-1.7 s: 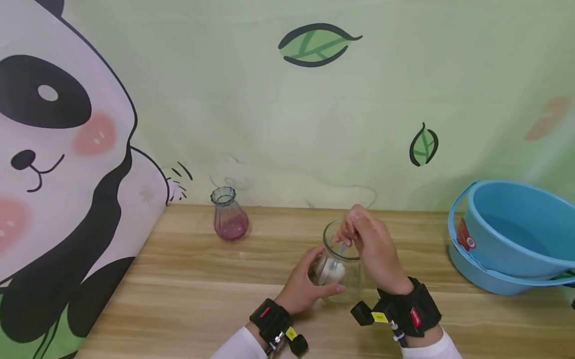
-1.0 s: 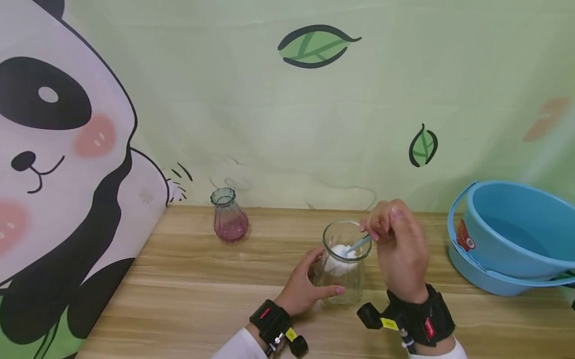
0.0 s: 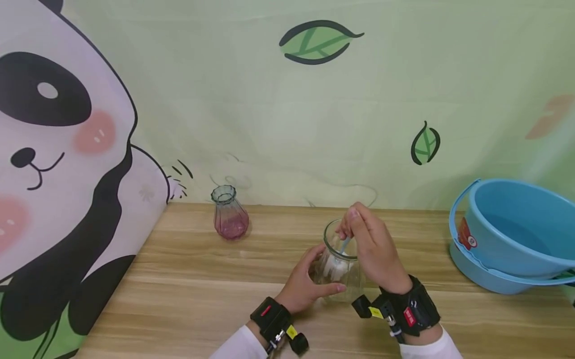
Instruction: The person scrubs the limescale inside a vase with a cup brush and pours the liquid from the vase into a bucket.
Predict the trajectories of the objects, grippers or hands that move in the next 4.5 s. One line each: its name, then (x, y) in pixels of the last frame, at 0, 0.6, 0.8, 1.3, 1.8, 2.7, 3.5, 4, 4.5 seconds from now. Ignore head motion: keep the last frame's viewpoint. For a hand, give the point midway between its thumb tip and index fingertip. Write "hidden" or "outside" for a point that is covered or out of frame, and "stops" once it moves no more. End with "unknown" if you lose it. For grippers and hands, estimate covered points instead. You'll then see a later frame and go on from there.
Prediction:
right hand: (339, 218) (352, 216) (362, 217) (356, 220) (343, 219) (354, 216) (369, 221) (346, 219) (348, 217)

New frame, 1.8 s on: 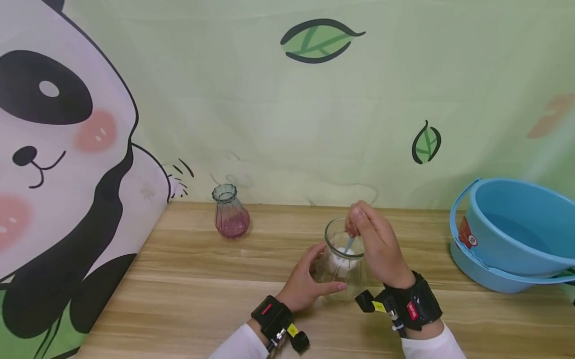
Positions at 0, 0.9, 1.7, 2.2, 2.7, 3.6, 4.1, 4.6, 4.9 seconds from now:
right hand: (344, 218) (355, 215) (370, 220) (347, 218) (349, 216) (373, 219) (357, 215) (354, 213) (353, 211)

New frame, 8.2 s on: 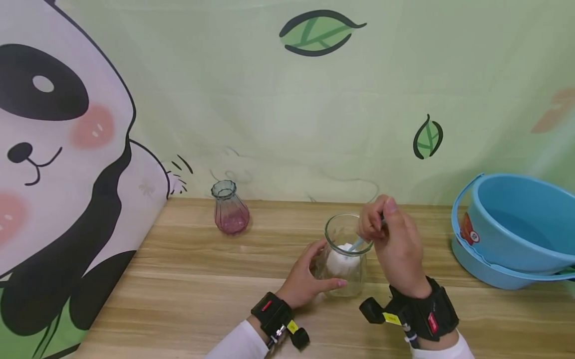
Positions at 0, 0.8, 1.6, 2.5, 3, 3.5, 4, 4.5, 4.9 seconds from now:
cup brush with white sponge head and light blue handle: (351, 248) (345, 256) (348, 251) (343, 256) (344, 255) (348, 249) (340, 254) stops
right hand: (371, 212) (346, 216) (364, 213) (345, 217) (349, 216) (367, 214) (345, 218) (342, 218) (353, 216)

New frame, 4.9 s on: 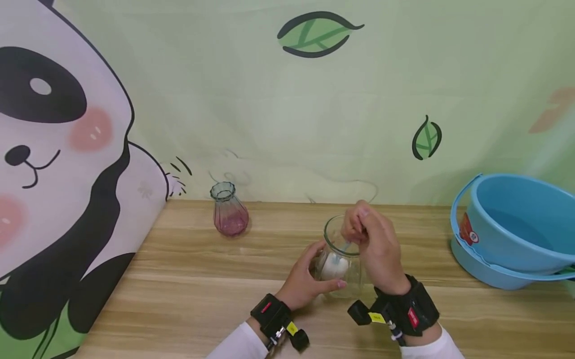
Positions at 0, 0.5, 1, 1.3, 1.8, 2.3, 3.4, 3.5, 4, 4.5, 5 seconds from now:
right hand: (352, 217) (364, 216) (347, 218) (341, 219) (348, 218) (368, 216) (341, 218) (341, 217) (355, 216) (361, 222) (345, 221)

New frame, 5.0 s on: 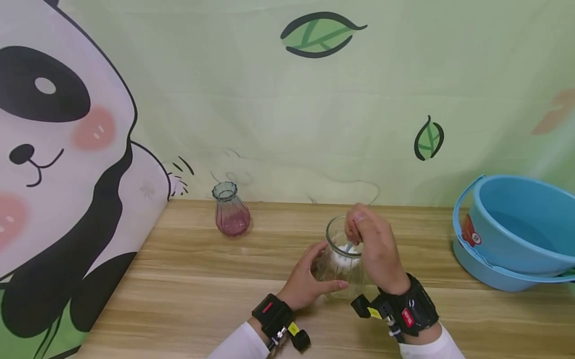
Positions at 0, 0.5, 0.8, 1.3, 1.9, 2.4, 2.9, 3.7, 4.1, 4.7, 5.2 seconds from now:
right hand: (348, 221) (341, 221) (346, 220) (366, 221) (358, 220) (343, 221) (346, 223) (361, 227) (352, 220) (348, 219) (357, 223)

